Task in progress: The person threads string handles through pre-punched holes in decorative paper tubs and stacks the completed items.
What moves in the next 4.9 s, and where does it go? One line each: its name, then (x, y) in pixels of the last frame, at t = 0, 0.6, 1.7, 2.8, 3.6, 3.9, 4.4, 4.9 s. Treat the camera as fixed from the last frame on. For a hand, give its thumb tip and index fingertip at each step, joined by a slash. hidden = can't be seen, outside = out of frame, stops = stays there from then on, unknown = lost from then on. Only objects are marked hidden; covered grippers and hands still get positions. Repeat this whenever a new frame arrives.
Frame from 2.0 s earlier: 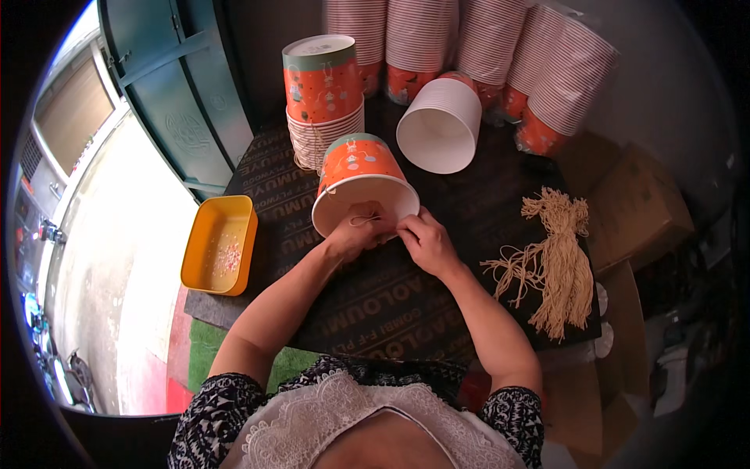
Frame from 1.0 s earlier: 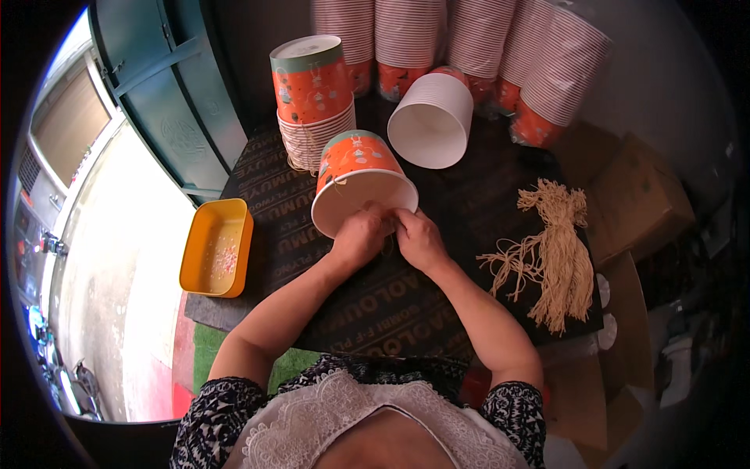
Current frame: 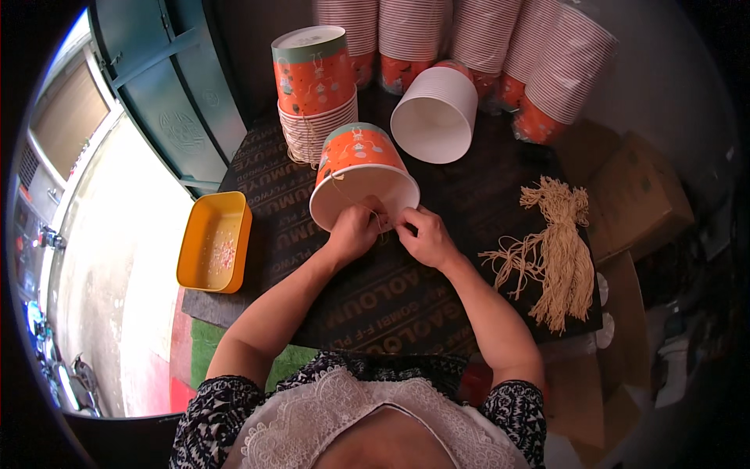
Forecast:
beige twine string: (377, 223) (375, 218) (368, 227) (390, 232) (386, 235) (387, 233) (389, 228) (390, 220)
right hand: (400, 225)/(403, 222) (405, 238)/(402, 232) (404, 238)/(403, 228) (416, 213)/(424, 202) (397, 239)/(398, 225) (401, 232)/(398, 220) (399, 227)/(401, 223) (404, 220)/(411, 221)

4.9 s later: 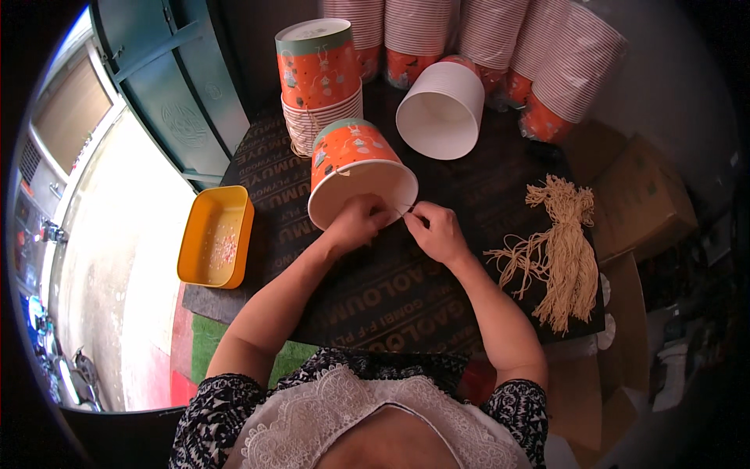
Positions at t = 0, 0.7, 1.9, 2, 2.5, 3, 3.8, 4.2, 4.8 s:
beige twine string: (394, 216) (385, 240) (381, 228) (382, 228) (381, 235) stops
right hand: (408, 216)/(415, 218) (411, 209)/(411, 202) (392, 218)/(397, 213) (394, 218)/(397, 214) (394, 216)/(397, 214) (394, 217)/(399, 213) (392, 223)/(396, 219) (393, 219)/(393, 220) (395, 217)/(395, 216)

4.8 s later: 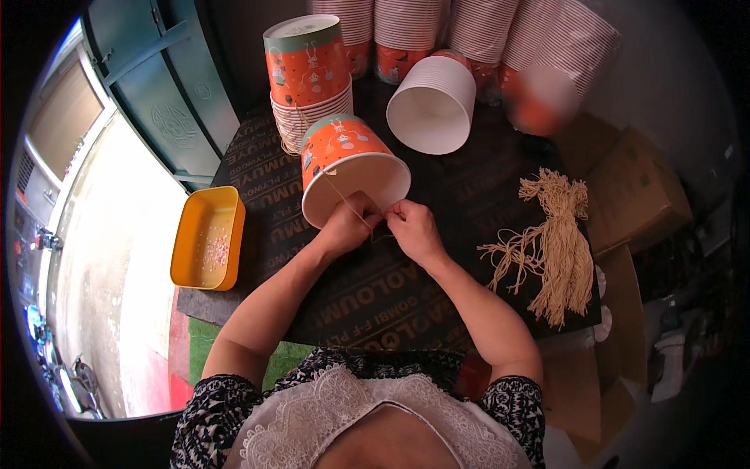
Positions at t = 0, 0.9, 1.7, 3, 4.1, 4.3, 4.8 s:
orange patterned paper tub: (353, 166) (355, 167) (359, 171) (445, 63) (358, 67) (364, 69) (321, 96)
beige twine string: (371, 231) (375, 231) (371, 228) (430, 228) (373, 245) (373, 252) (347, 232)
left hand: (378, 219)/(376, 218) (374, 217)/(368, 217) (360, 212)/(355, 213) (320, 140)/(332, 130) (237, 55)/(301, 50) (241, 58)/(306, 55) (235, 91)/(281, 63)
right hand: (388, 213)/(388, 213) (398, 226)/(400, 227) (388, 246)/(391, 244) (450, 128)/(427, 145) (395, 171)/(387, 156) (391, 170)/(382, 148) (416, 162)/(417, 157)

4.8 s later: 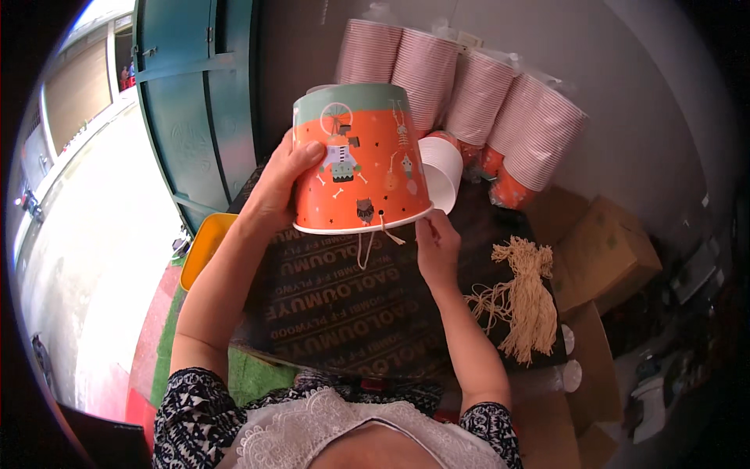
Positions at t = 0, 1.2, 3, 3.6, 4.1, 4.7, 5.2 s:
orange patterned paper tub: (359, 158) (272, 168) (335, 82) (337, 103) (338, 110) stops
beige twine string: (362, 265) hidden (323, 161) (324, 173) (326, 175) stops
left hand: (323, 141)/(337, 126) (261, 163)/(210, 128) (332, 62)/(307, 41) (339, 90)/(311, 60) (338, 98)/(317, 64) (336, 107)/(318, 69) (336, 109)/(319, 72)
right hand: (415, 221)/(416, 218) (292, 233)/(291, 235) (396, 274)/(391, 278) stops

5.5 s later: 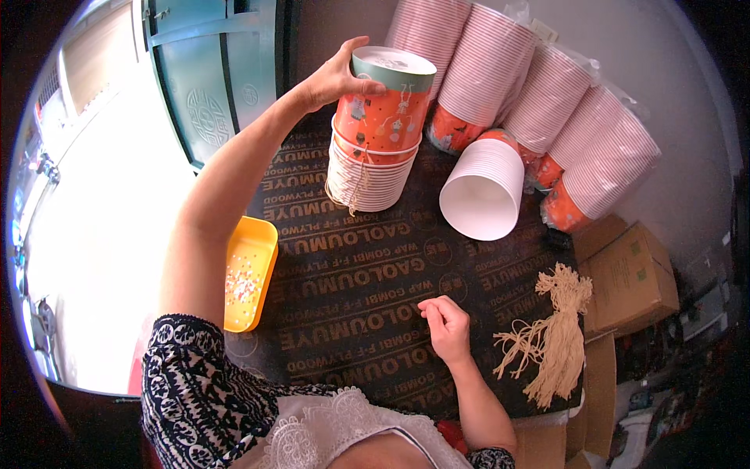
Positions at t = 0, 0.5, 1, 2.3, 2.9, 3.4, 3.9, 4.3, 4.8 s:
orange patterned paper tub: (383, 102) (383, 104) (384, 106) (383, 116) (379, 121) (381, 120) (383, 109) stops
left hand: (383, 93)/(365, 42) (382, 95)/(366, 44) (383, 98)/(366, 47) (441, 79)/(429, 72) (431, 99)/(434, 82) (417, 88)/(432, 82) (480, 152)/(465, 151) (448, 195)/(429, 180) (435, 186)/(427, 184)
right hand: (430, 305)/(423, 306) (430, 305)/(424, 306) (431, 305)/(424, 307) (428, 306)/(421, 308) (427, 307)/(421, 307) (425, 307)/(419, 307) (435, 296)/(436, 288) (497, 244)/(508, 239) (499, 219)/(508, 222)

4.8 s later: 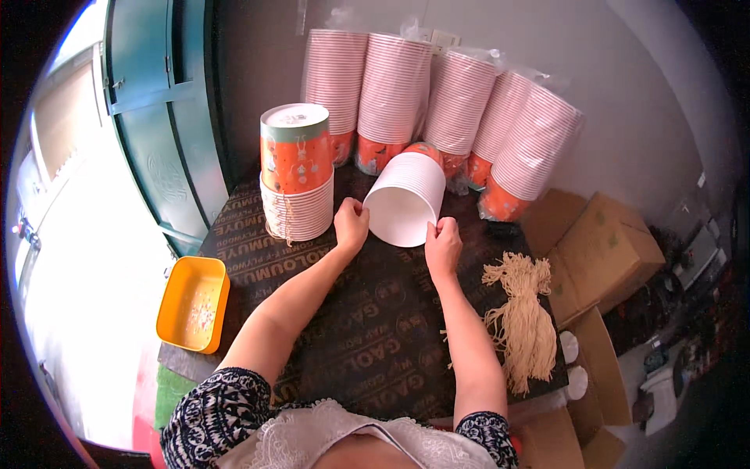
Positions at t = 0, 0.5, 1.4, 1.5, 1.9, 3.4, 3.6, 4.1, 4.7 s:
orange patterned paper tub: (400, 213) (392, 218) (337, 272) (332, 274) (331, 279) (335, 288) stops
beige twine string: hidden hidden hidden hidden (468, 333) (472, 333) (427, 358) (423, 365) (432, 366)
left hand: (365, 208)/(358, 208) (353, 217)/(354, 213) (291, 235)/(298, 232) (284, 238)/(293, 234) (285, 245)/(295, 243) (247, 287)/(249, 268) (267, 302)/(268, 283) (351, 370)/(341, 377) (351, 366)/(344, 370)
right hand: (430, 225)/(440, 225) (423, 242)/(427, 233) (430, 321)/(428, 318) (464, 321)/(463, 320) (481, 325)/(481, 324) (447, 335)/(446, 334) (359, 384)/(361, 380) (363, 372)/(367, 366) (364, 370)/(368, 370)

